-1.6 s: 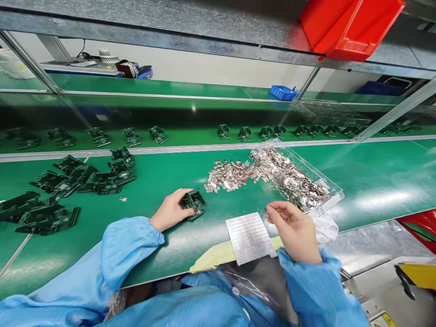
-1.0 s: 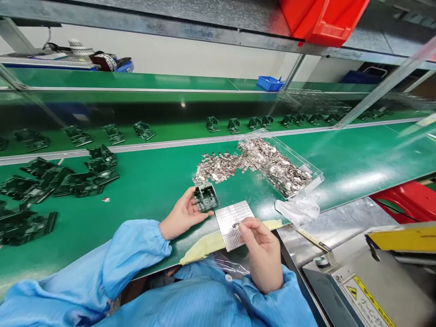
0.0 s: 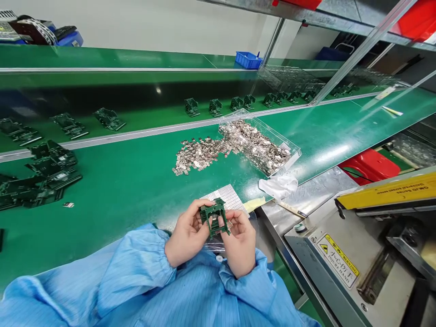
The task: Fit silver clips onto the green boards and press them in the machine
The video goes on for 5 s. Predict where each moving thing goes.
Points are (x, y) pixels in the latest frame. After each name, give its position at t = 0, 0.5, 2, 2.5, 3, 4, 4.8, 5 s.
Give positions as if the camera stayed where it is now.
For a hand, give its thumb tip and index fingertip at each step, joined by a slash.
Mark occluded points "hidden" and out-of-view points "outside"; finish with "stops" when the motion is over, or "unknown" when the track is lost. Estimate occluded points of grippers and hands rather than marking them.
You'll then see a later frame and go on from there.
green plastic board: (215, 218) (225, 201) (250, 214) (252, 225) hidden hidden hidden hidden
green plastic board: hidden hidden outside outside outside (308, 265) (221, 126) (180, 105)
left hand: (215, 219)/(214, 207) (231, 209)/(226, 194) (243, 217)/(249, 203) (246, 226)/(253, 213) outside (316, 304)/(322, 256) (230, 139)/(224, 119) (185, 108)/(175, 97)
right hand: (219, 218)/(224, 219) (252, 228)/(246, 228) (255, 221)/(253, 220) (258, 230)/(263, 224) unknown

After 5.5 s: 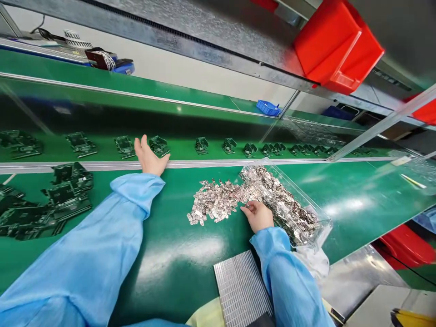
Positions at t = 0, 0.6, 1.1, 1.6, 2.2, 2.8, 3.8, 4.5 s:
green plastic board: (159, 145) (159, 146) (212, 225) (232, 267) (249, 313) (247, 320) (279, 291) (276, 283)
left hand: (170, 156)/(145, 137) (169, 157)/(154, 142) (221, 242)/(208, 213) (238, 287)/(222, 245) outside/(240, 282) (239, 310)/(239, 287) (268, 282)/(267, 258) (267, 280)/(265, 258)
right hand: (245, 206)/(246, 205) (239, 203)/(242, 204) (244, 235)/(249, 234) (264, 298)/(256, 280) (248, 310)/(248, 313) (247, 314)/(250, 312) (269, 309)/(258, 319) (245, 320)/outside

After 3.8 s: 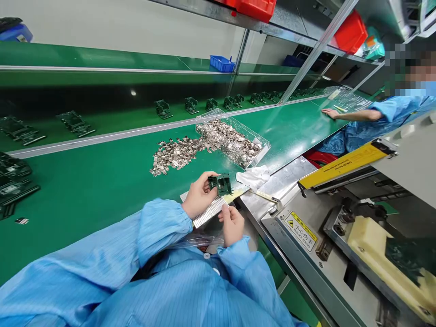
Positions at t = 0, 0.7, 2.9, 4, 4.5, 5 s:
green plastic board: (412, 261) (412, 261) outside (273, 224) (241, 156) (157, 113)
green plastic board: (220, 184) (218, 181) outside hidden hidden hidden
left hand: (220, 189)/(218, 176) (218, 188)/(216, 175) (411, 260)/(433, 252) (280, 230)/(282, 220) (235, 154)/(233, 155) (151, 103)/(146, 100)
right hand: (224, 204)/(220, 215) (214, 220)/(218, 229) outside unknown

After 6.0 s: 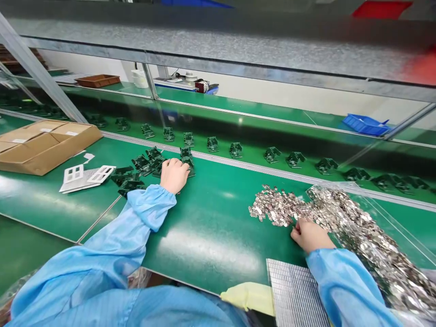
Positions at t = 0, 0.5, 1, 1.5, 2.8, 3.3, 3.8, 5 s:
green plastic board: (187, 166) (219, 199) (264, 263) (277, 293) outside (329, 301) (331, 304) (332, 297)
small silver clip: hidden (306, 237) (288, 282) hidden hidden hidden hidden hidden
left hand: (190, 171)/(190, 170) (221, 215)/(215, 181) (266, 281)/(264, 249) (276, 301)/(281, 279) outside (323, 304)/(328, 286) (321, 304)/(329, 289) (328, 308)/(327, 282)
right hand: (296, 229)/(297, 231) (305, 240)/(301, 239) (295, 296)/(287, 281) (283, 297)/(297, 296) outside outside outside outside

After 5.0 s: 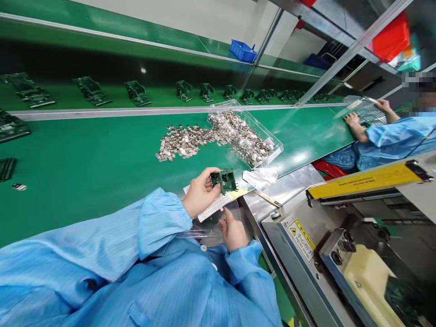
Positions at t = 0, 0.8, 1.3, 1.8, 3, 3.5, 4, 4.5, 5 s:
green plastic board: (412, 302) (412, 302) (412, 302) outside (278, 241) (207, 95) (180, 92) stops
green plastic board: (223, 180) (234, 204) (257, 237) outside hidden hidden hidden hidden hidden
green plastic board: (137, 93) (137, 93) (137, 93) (137, 93) (137, 93) (137, 93) (135, 122) (134, 154) (139, 169)
small silver clip: hidden hidden hidden hidden hidden hidden hidden (201, 142) (214, 166)
left hand: (222, 187)/(221, 174) (226, 208)/(230, 194) (249, 235)/(256, 219) outside (290, 255)/(289, 232) (214, 102)/(207, 85) (168, 89)/(157, 80) (147, 159)/(134, 137) (152, 178)/(136, 151)
right hand: (219, 217)/(220, 217) (232, 204)/(232, 209) (253, 251)/(273, 219) outside unknown

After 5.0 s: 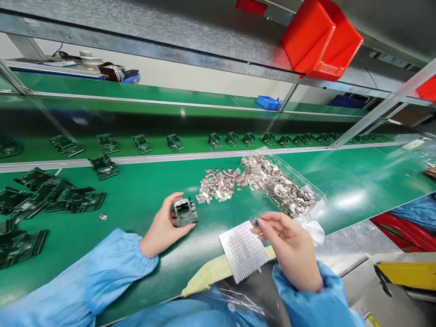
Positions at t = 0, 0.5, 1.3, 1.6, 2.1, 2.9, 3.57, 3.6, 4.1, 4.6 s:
green plastic board: (184, 212) (243, 253) (241, 266) (251, 280) (263, 238) (261, 236) (275, 265) (275, 264) (278, 276) hidden
small silver clip: (255, 223) (248, 260) hidden hidden hidden hidden hidden hidden hidden hidden
left hand: (194, 222)/(184, 195) (246, 277)/(238, 238) (242, 269)/(242, 251) (249, 285)/(250, 264) (262, 242)/(259, 225) (261, 241)/(255, 222) (268, 265)/(269, 248) (268, 266)/(269, 249) (267, 275)/(274, 259) outside
right hand: (258, 220)/(256, 218) (250, 262)/(248, 264) (245, 267)/(251, 272) (254, 281)/(261, 287) (256, 266)/(248, 274) (257, 283)/(256, 280) (277, 273)/(275, 271) (277, 272)/(274, 269) (276, 272)/(278, 280) unknown

